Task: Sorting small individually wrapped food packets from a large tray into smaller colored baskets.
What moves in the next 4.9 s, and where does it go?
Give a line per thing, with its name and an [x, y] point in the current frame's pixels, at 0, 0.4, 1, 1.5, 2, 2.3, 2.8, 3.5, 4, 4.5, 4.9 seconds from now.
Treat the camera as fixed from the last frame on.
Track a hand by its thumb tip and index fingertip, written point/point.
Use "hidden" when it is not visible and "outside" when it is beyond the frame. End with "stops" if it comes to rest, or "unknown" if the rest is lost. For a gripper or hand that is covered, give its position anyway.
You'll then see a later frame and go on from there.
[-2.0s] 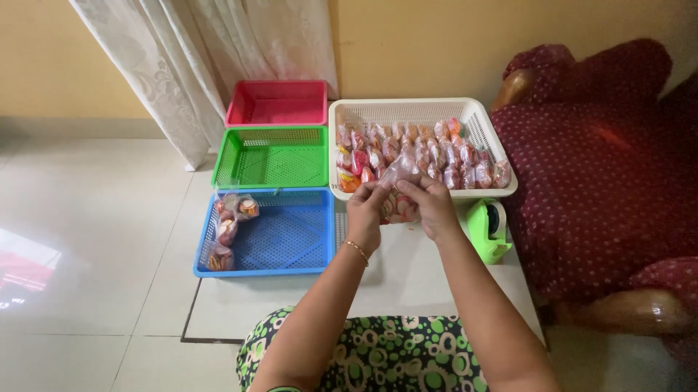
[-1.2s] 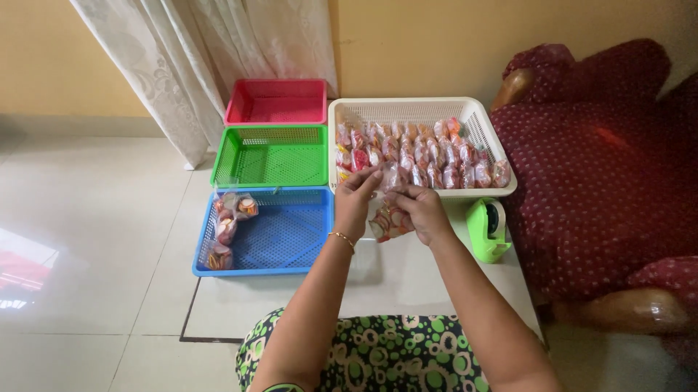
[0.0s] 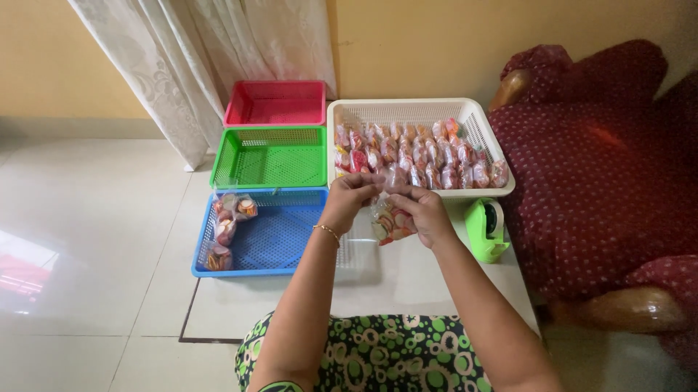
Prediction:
clear plastic packet of round crackers: [389, 218] [387, 219] [389, 217] [392, 211] [395, 206] stops
left hand: [383, 189]/[381, 180] [376, 185]/[377, 176] [379, 185]/[384, 181] [390, 193]/[386, 191] [390, 187]/[386, 188] [391, 187]/[388, 186] [396, 185]/[391, 184] [401, 189]/[397, 183] [396, 188]/[394, 180] [393, 189]/[399, 183] [400, 194]/[394, 182]
right hand: [392, 196]/[390, 190] [386, 196]/[390, 187] [393, 200]/[396, 198] [399, 192]/[404, 192] [405, 187]/[404, 182] [403, 188]/[404, 184] [406, 183]/[409, 183] [407, 185]/[408, 177] [407, 183]/[408, 175] [406, 190]/[405, 183] [402, 185]/[403, 171]

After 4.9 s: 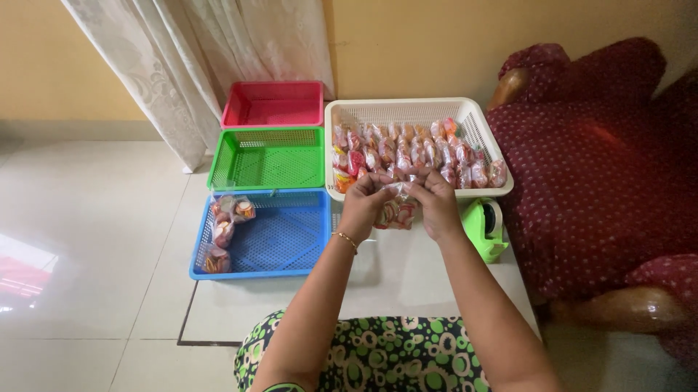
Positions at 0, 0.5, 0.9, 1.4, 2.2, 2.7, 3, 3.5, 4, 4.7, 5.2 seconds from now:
clear plastic packet of round crackers: [396, 209] [400, 205] [401, 204] [401, 204] [403, 201] [401, 196] stops
left hand: [397, 194]/[392, 182] [395, 187]/[388, 165] [401, 189]/[396, 181] [396, 192]/[393, 185] [399, 185]/[399, 183] [397, 181]/[395, 177] [396, 180]/[392, 176] [389, 179]/[391, 183] [399, 180]/[396, 182] stops
right hand: [399, 185]/[401, 171] [399, 188]/[404, 181] [404, 185]/[406, 177] [403, 188]/[404, 178] [403, 185]/[403, 182] [408, 181]/[409, 171] [407, 173]/[409, 173] [414, 172]/[416, 174] [413, 170]/[415, 173] [512, 208]/[513, 203] [495, 236]/[501, 238]

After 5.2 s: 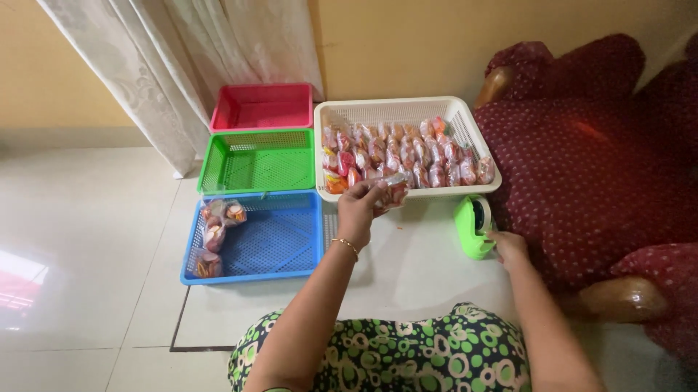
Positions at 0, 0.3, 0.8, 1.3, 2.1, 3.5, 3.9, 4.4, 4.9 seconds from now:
right hand: [486, 232]/[492, 234] [486, 233]/[492, 237] [486, 242]/[492, 246] [483, 246]/[491, 248] [483, 252]/[489, 252] [399, 186]/[409, 165] [397, 180]/[407, 168] [397, 182]/[401, 179] [380, 197]/[398, 169]

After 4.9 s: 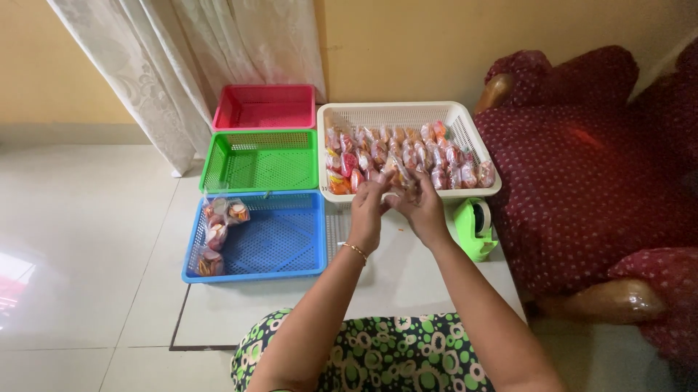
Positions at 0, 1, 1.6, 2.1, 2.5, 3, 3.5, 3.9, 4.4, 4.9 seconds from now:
clear plastic packet of round crackers: [399, 181] [395, 179] [386, 121] [386, 143] [384, 143] [379, 145] [378, 142] [376, 137] stops
left hand: [387, 175]/[395, 178] [386, 185]/[374, 174] [386, 116]/[377, 109] [381, 143]/[382, 141] [378, 149]/[379, 133] [381, 160]/[374, 142] [383, 157]/[379, 143] [374, 158]/[372, 145] [205, 230]/[208, 212] [221, 226]/[208, 205]
right hand: [383, 198]/[401, 171] [399, 192]/[405, 170] [392, 133]/[391, 114] [390, 151]/[386, 141] [390, 150]/[385, 148] [386, 146]/[379, 133] [383, 139]/[381, 132] [382, 143]/[383, 129] [286, 198]/[275, 188] [254, 220]/[247, 196]

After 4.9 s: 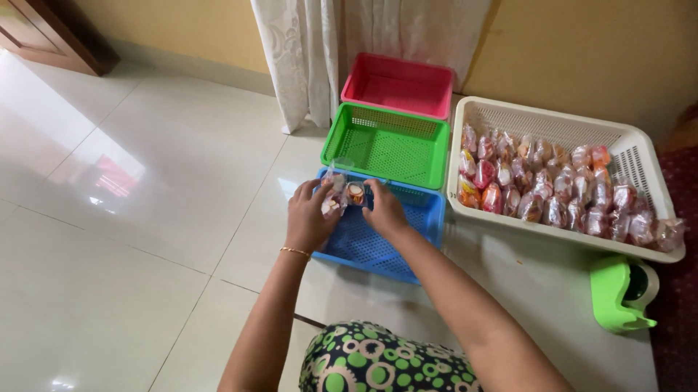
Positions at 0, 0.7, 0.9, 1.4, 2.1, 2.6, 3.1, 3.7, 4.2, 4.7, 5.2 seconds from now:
clear plastic packet of round crackers: [354, 194] [350, 194] [351, 193] [370, 195] [556, 265] [586, 302] [573, 279] [555, 276] [560, 280] [550, 271] [549, 284]
left hand: [338, 208]/[332, 184] [306, 199]/[306, 199] [310, 200]/[303, 189] [365, 202]/[353, 172] [547, 262]/[532, 249] [590, 302]/[580, 286] [568, 258]/[561, 245] [533, 244]/[544, 237] [558, 244]/[552, 239] [547, 236]/[541, 235] [558, 241]/[555, 237]
right hand: [365, 209]/[365, 182] [353, 195]/[353, 196] [358, 192]/[357, 192] [378, 189]/[379, 189] [572, 237]/[545, 218] [588, 286]/[595, 206] [579, 242]/[572, 234] [581, 241]/[568, 251] [565, 240]/[566, 211] [547, 239]/[550, 231] [554, 253]/[560, 249]

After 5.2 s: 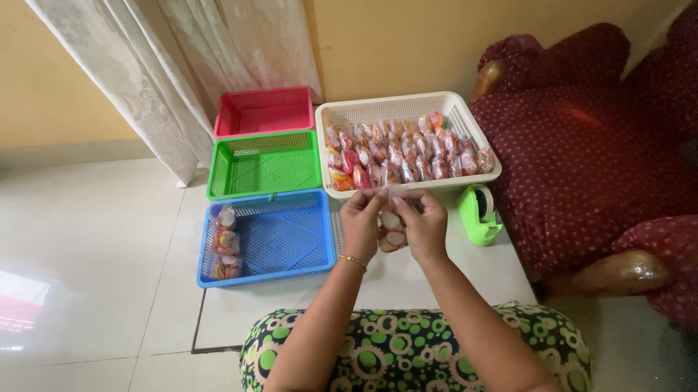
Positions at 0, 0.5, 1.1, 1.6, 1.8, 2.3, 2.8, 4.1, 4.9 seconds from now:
clear plastic packet of round crackers: [392, 226] [395, 230] [404, 231] [411, 224] [410, 224] [411, 223] [408, 213] [429, 203] [427, 201]
left hand: [388, 192]/[387, 190] [390, 201]/[393, 202] [405, 199]/[404, 200] [417, 206]/[413, 201] [412, 205]/[411, 195] [398, 207]/[404, 202] [393, 207]/[403, 203] [429, 196]/[423, 190] [426, 194]/[420, 188]
right hand: [396, 203]/[398, 198] [403, 208]/[401, 209] [406, 210]/[407, 197] [410, 200]/[412, 192] [411, 205]/[412, 198] [415, 204]/[409, 202] [404, 209]/[410, 202] [484, 225]/[490, 225] [492, 238]/[494, 238]

